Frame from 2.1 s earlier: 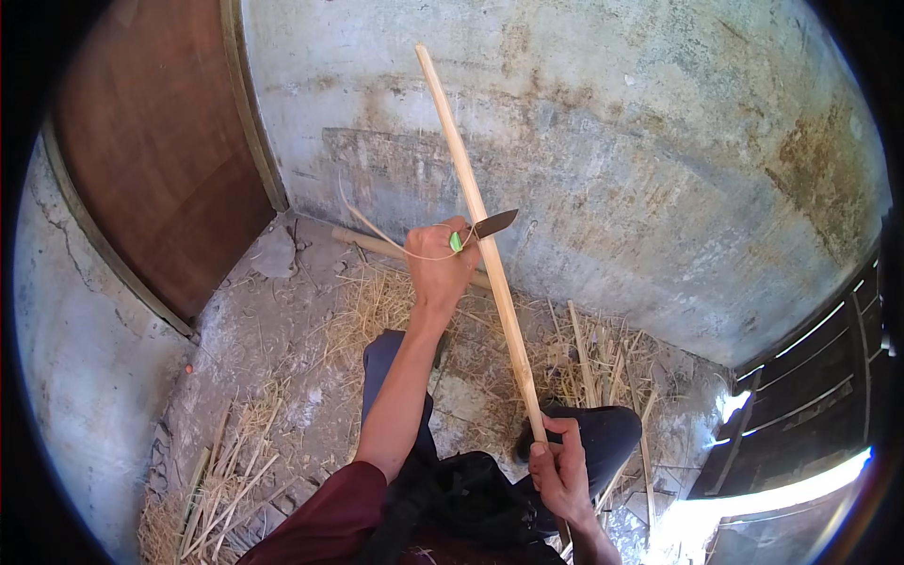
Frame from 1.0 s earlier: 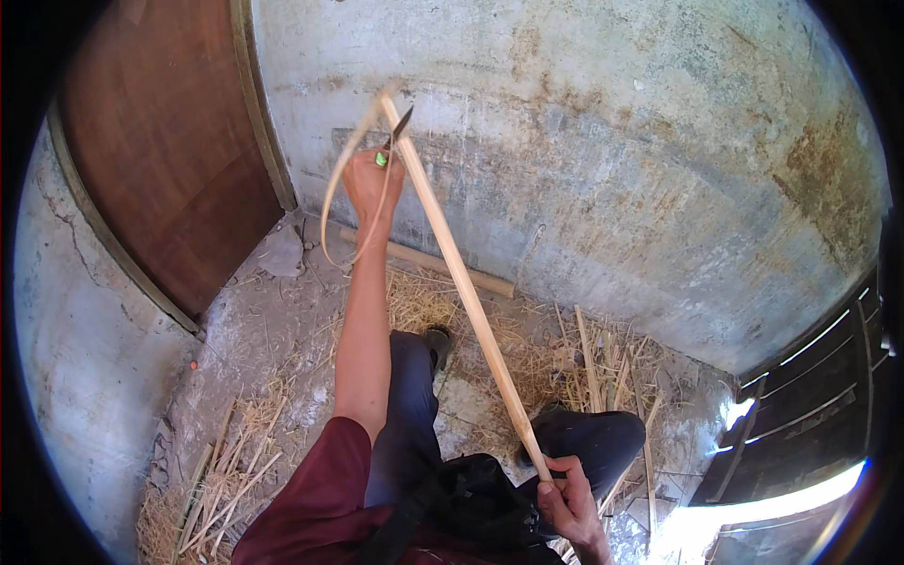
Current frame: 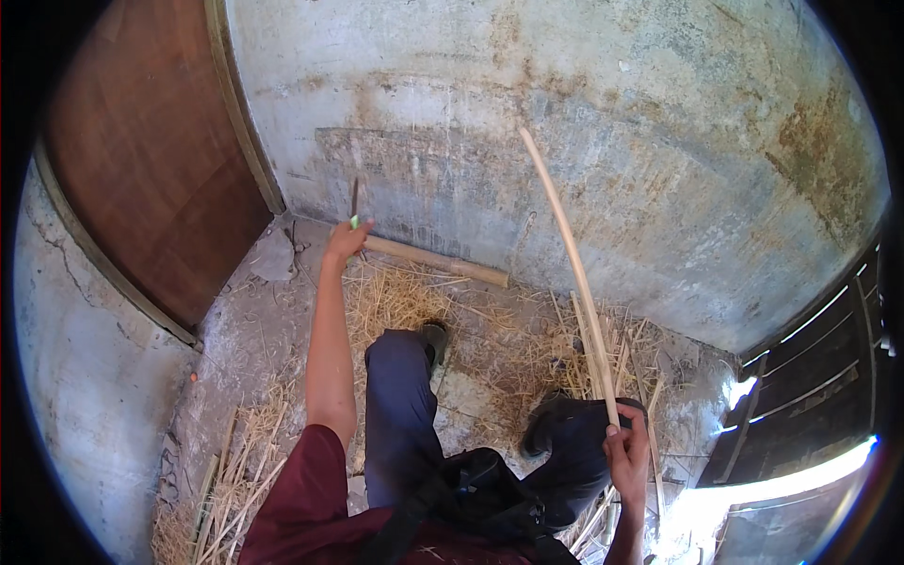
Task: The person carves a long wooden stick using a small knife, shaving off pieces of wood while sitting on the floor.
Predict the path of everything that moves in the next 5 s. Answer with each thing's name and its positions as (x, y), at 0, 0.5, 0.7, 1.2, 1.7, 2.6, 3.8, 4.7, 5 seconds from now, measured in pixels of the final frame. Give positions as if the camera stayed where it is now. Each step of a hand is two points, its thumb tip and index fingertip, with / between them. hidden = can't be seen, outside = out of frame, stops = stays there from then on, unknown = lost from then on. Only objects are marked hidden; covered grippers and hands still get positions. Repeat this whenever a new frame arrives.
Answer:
long wooden stick: (583, 285) (519, 266) (510, 271) (500, 267) (530, 249) (507, 240) (518, 235) stops
green-handled knife: (355, 208) (451, 219) (451, 213) (431, 208) (504, 317) (535, 373) (534, 359) (535, 379) (538, 378)
left hand: (373, 225)/(362, 242) (491, 239)/(462, 254) (502, 248)/(464, 258) (487, 238)/(447, 251) (515, 320)/(483, 336) (524, 360)/(516, 358) (521, 345)/(516, 347) (543, 402)/(511, 360) (548, 398)/(510, 364)
right hand: (615, 426)/(620, 410) (574, 442)/(577, 418) (569, 443)/(570, 418) (570, 441)/(557, 419) (574, 423)/(573, 396) (559, 413)/(570, 384) (552, 405)/(567, 377) stops

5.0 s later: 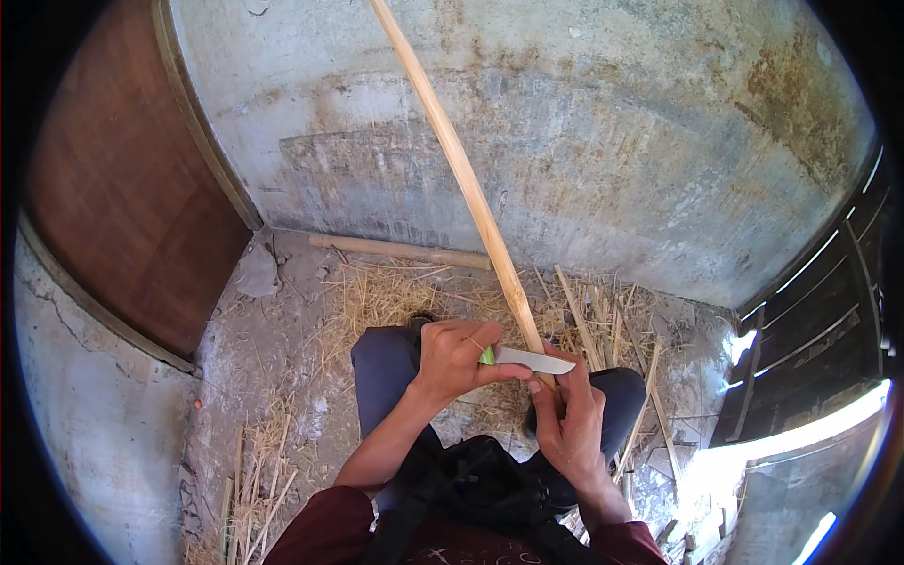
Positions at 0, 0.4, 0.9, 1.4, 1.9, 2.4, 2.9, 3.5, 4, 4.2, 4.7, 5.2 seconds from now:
long wooden stick: (480, 215) (486, 214) (493, 213) (507, 212) (518, 211) (521, 207) (525, 207) (531, 208) (529, 209) (514, 211) (519, 211) (524, 210)
green-handled knife: (517, 357) (519, 357) (521, 357) (523, 355) (526, 350) (523, 338) (524, 334) stops
left hand: (530, 377)/(487, 346) (532, 376)/(485, 349) (536, 378)/(486, 347) (539, 375)/(485, 346) (544, 369)/(486, 340) (542, 358)/(483, 330) (544, 351)/(487, 327) (548, 349)/(485, 328) stops
right hand: (538, 382)/(546, 346) (536, 385)/(545, 350) (539, 388)/(548, 354) (544, 393)/(552, 365) (543, 396)/(555, 373) (542, 405)/(555, 378) (547, 406)/(557, 380) (547, 406)/(557, 376) (548, 403)/(560, 371) (558, 408)/(545, 377) (556, 407)/(563, 372) (555, 404)/(567, 369)

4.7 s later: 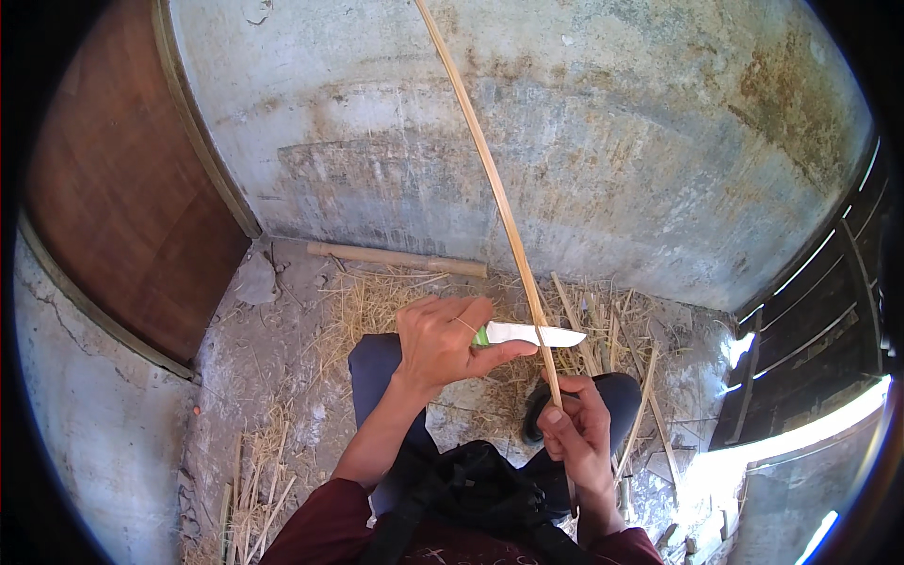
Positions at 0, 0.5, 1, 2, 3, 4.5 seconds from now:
long wooden stick: (508, 219) (513, 218) (484, 226) (472, 224) (497, 240) (479, 264)
green-handled knife: (514, 335) (513, 333) (470, 276) (458, 289) (470, 273) (394, 173)
left hand: (535, 351)/(470, 332) (535, 349)/(470, 332) (486, 288)/(437, 286) (477, 302)/(415, 293) (482, 284)/(429, 283) (403, 176)/(366, 193)
right hand: (547, 412)/(554, 377) (546, 408)/(558, 374) (538, 426)/(541, 398) (539, 427)/(541, 403) (538, 420)/(540, 399) (553, 446)/(552, 425)

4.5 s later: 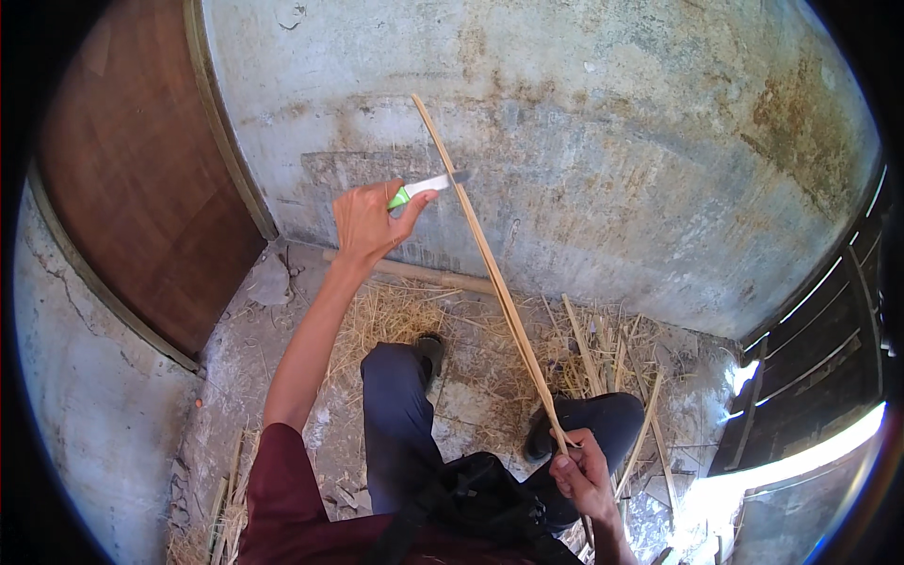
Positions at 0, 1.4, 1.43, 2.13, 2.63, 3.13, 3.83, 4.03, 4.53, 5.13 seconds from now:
long wooden stick: (497, 280) (569, 260) (567, 260) (530, 239) (520, 239) (515, 238) (509, 236) (509, 236) (501, 234) (478, 260)
green-handled knife: (422, 188) (480, 247) (489, 267) (538, 353) (535, 369) (530, 358) (526, 355) (523, 346) (518, 340) (452, 229)
left hand: (431, 191)/(393, 205) (484, 249)/(453, 251) (499, 274)/(466, 269) (545, 370)/(513, 345) (540, 386)/(510, 353) (539, 376)/(497, 349) (534, 373)/(497, 346) (534, 364)/(494, 337) (532, 359)/(486, 336) (458, 242)/(427, 256)
right hand: (557, 458)/(557, 438) (598, 419)/(599, 403) (595, 418)/(596, 401) (567, 418)/(577, 393) (561, 420)/(570, 395) (558, 424)/(568, 398) (554, 429)/(565, 405) (553, 431)/(564, 407) (551, 432)/(564, 408) (550, 448)/(560, 425)

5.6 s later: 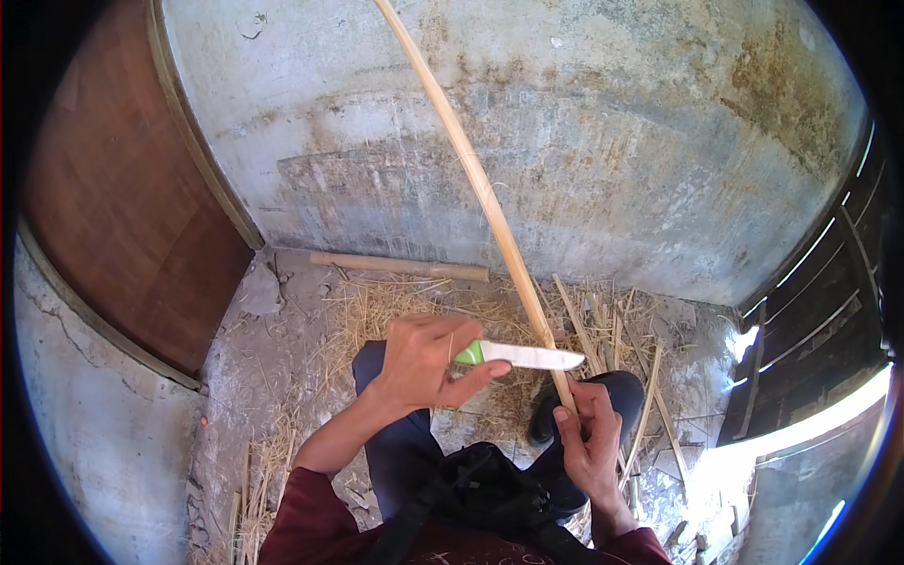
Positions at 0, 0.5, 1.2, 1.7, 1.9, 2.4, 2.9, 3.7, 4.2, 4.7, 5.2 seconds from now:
long wooden stick: (496, 219) (493, 220) (499, 222) (503, 221) (505, 221) (513, 220) (495, 220) (492, 220) (481, 239) (488, 224) (486, 230)
green-handled knife: (508, 355) (513, 352) (507, 362) (511, 345) (510, 344) (515, 348) (512, 354) (512, 360) (439, 264) (515, 366) (458, 263)
left hand: (506, 366)/(471, 344) (515, 369)/(483, 342) (508, 376)/(478, 348) (512, 360)/(476, 336) (514, 358)/(476, 335) (516, 359)/(478, 341) (510, 371)/(472, 353) (515, 374)/(476, 352) (449, 287)/(414, 300) (514, 378)/(474, 366) (461, 285)/(426, 295)
right hand: (560, 411)/(568, 386) (552, 415)/(561, 389) (550, 418)/(556, 391) (548, 416)/(555, 389) (549, 416)/(556, 390) (550, 419)/(556, 395) (545, 422)/(550, 397) (542, 422)/(553, 395) (543, 426)/(556, 401) (540, 409)/(550, 385) (537, 419)/(550, 392)

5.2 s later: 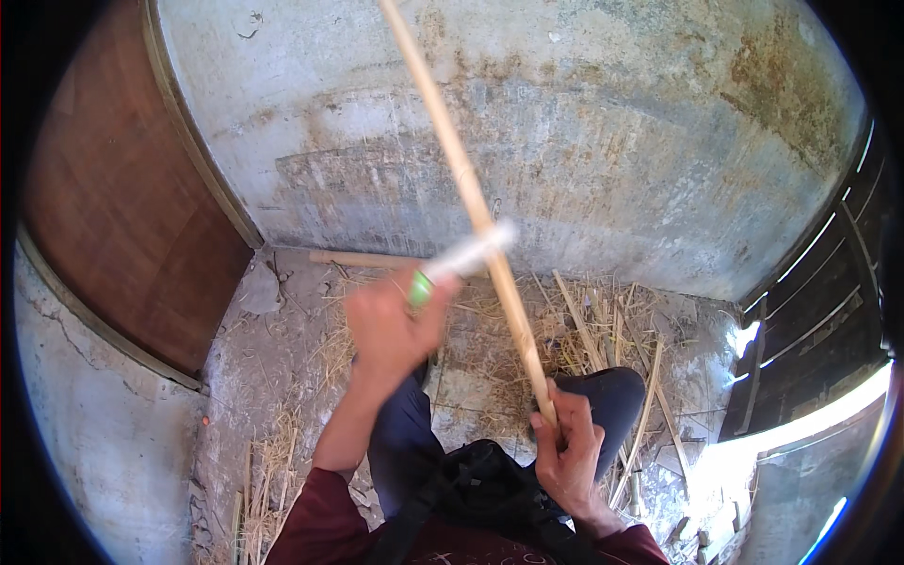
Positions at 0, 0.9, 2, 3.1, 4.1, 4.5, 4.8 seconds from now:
green-handled knife: (455, 260) (492, 327) (489, 288) (442, 206) (453, 177) (403, 135) (428, 158)
left hand: (458, 282)/(424, 292) (491, 336)/(452, 330) (482, 293)/(446, 286) (440, 227)/(405, 237) (450, 188)/(410, 201) (404, 142)/(366, 178) (429, 169)/(385, 197)
right hand: (537, 417)/(550, 390) (534, 419)/(546, 396) (540, 428)/(552, 403) (539, 438)/(551, 413) (544, 436)/(555, 413) (548, 442)/(559, 421) (548, 431)/(558, 410)

